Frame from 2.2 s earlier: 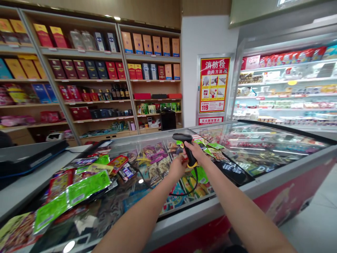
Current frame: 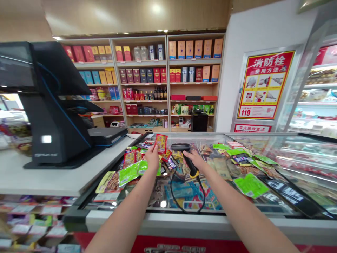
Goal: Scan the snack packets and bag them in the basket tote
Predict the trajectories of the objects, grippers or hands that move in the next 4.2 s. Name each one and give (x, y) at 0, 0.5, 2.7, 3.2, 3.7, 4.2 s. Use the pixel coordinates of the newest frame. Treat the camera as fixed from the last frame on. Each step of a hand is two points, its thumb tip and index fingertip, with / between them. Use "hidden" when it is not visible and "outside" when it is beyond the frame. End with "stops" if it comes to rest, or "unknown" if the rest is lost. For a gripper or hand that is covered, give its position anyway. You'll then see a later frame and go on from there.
black and yellow barcode scanner: (187, 156) (163, 163) (217, 157) (216, 158) (215, 159) (206, 157)
small red snack packet: (161, 143) (140, 159) stops
green snack packet: (251, 186) (251, 186) (196, 142) (199, 145) (200, 145) (188, 142)
left hand: (157, 146)/(158, 145) (135, 155)/(135, 150) (190, 143)/(188, 144) (192, 144)/(191, 144) (191, 143)/(190, 144) (178, 141)/(178, 143)
right hand: (181, 151)/(183, 156) (154, 162)/(159, 166) (210, 154)/(213, 157) (209, 157)/(213, 161) (208, 157)/(212, 161) (200, 154)/(202, 158)

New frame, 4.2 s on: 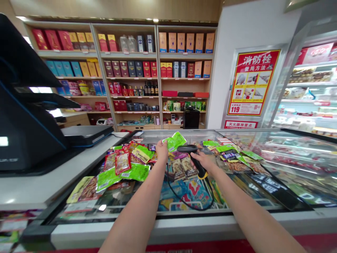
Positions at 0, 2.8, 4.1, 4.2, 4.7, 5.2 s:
black and yellow barcode scanner: (194, 157) (228, 150) (220, 154) (220, 154) (219, 155) (218, 156)
green snack packet: (176, 141) (123, 162) stops
green snack packet: hidden (208, 159) (208, 159) (206, 160) (203, 158) (197, 153)
right hand: (189, 154)/(190, 158) (231, 147)/(219, 147) (221, 148)/(215, 153) (221, 148)/(215, 153) (219, 149)/(214, 154) (218, 149)/(214, 156)

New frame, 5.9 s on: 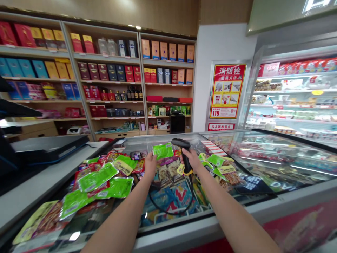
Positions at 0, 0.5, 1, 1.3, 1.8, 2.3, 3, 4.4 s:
black and yellow barcode scanner: (184, 153) (190, 157) (189, 159) (187, 161) (156, 167) (124, 178) (179, 158) (193, 159)
green snack packet: (163, 150) (167, 154) (167, 153) (166, 155) (131, 155) (100, 171) (63, 201) (63, 201)
yellow-labelled peanut packet: (181, 169) (181, 169) (181, 169) (181, 169) (181, 169) (181, 169) hidden (169, 151)
left hand: (158, 154)/(156, 153) (163, 155)/(162, 152) (161, 156)/(160, 153) (161, 157)/(161, 154) (123, 160)/(124, 157) (82, 174)/(74, 168) (167, 165)/(167, 162) (166, 151)/(166, 151)
right hand: (182, 151)/(183, 156) (187, 153)/(189, 158) (185, 155)/(186, 161) (182, 157)/(184, 162) (150, 163)/(153, 170) (114, 175)/(120, 181) (175, 151)/(177, 158) (189, 155)/(190, 161)

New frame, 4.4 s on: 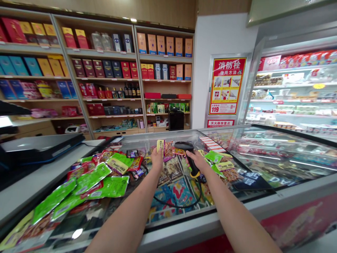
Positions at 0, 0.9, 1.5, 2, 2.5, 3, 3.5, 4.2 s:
black and yellow barcode scanner: (189, 155) (185, 157) (142, 174) (124, 181) (184, 149) (192, 147) (191, 148) (186, 155)
yellow-labelled peanut packet: (164, 148) (164, 150) (89, 179) (60, 223) stops
small red snack packet: (179, 152) (179, 152) (179, 152) (179, 152) (179, 152) (179, 152) (169, 138) (167, 146)
left hand: (161, 147)/(162, 147) (160, 150)/(162, 149) (88, 172)/(93, 171) (84, 179)/(88, 177) (170, 153)/(166, 154) (181, 152)/(172, 150) (167, 139)/(165, 142) (163, 142)/(163, 144)
right hand: (184, 151)/(186, 157) (181, 154)/(183, 159) (135, 174)/(140, 175) (114, 184)/(123, 184) (178, 144)/(181, 151) (189, 143)/(189, 148) (187, 144)/(189, 150) (182, 152)/(184, 157)

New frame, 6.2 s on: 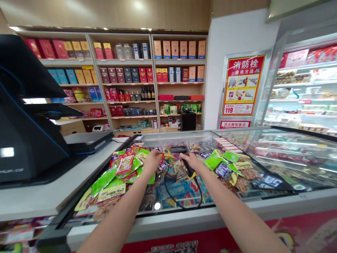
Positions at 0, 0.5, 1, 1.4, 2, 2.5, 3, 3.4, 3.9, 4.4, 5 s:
black and yellow barcode scanner: (184, 157) (217, 147) (206, 148) (208, 152) (207, 152) (203, 152) (170, 162) (167, 165) (212, 158) (230, 159) (218, 155)
green snack packet: (213, 162) (213, 160) (199, 151) (189, 146) (189, 146) (185, 147) (137, 164) (133, 202) stops
dark purple snack packet: (223, 169) (223, 169) (223, 169) (223, 169) (223, 169) (223, 169) (223, 169) (223, 169) (223, 169) (223, 169) (194, 152)
left hand: (161, 156)/(160, 154) (209, 163)/(204, 162) unknown
right hand: (178, 154)/(181, 159) (213, 143)/(214, 149) (203, 143)/(203, 149) (203, 149)/(205, 153) (203, 149)/(204, 154) (198, 149)/(199, 154) (164, 160)/(168, 165) (160, 165)/(166, 168) (206, 154)/(207, 160) (226, 154)/(226, 161) (213, 150)/(214, 156)

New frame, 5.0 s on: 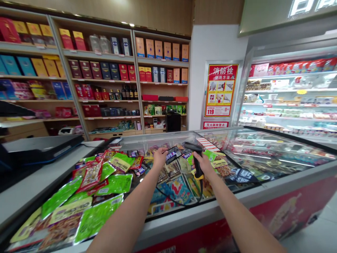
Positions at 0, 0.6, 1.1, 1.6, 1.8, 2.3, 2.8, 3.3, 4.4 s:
black and yellow barcode scanner: (196, 156) (182, 158) (181, 159) (180, 160) (178, 161) (150, 167) (154, 164) (201, 154) (179, 160)
dark purple snack packet: (173, 155) (160, 151) (158, 152) (159, 154) (158, 156) (101, 162) (99, 164) (97, 167) (97, 167)
yellow-labelled peanut packet: hidden hidden hidden hidden hidden (197, 181) (197, 181) (197, 181) (156, 151)
left hand: (166, 153)/(168, 151) (153, 151)/(154, 152) (151, 151)/(153, 151) (153, 153)/(154, 152) (152, 153)/(153, 153) (94, 159)/(97, 159) (120, 159)/(120, 156) (195, 169)/(190, 171) (146, 150)/(148, 151)
right hand: (191, 152)/(193, 157) (177, 156)/(180, 160) (176, 158)/(180, 165) (175, 159)/(178, 163) (173, 159)/(176, 163) (144, 167)/(150, 169) (148, 163)/(152, 166) (197, 150)/(198, 156) (175, 158)/(177, 162)

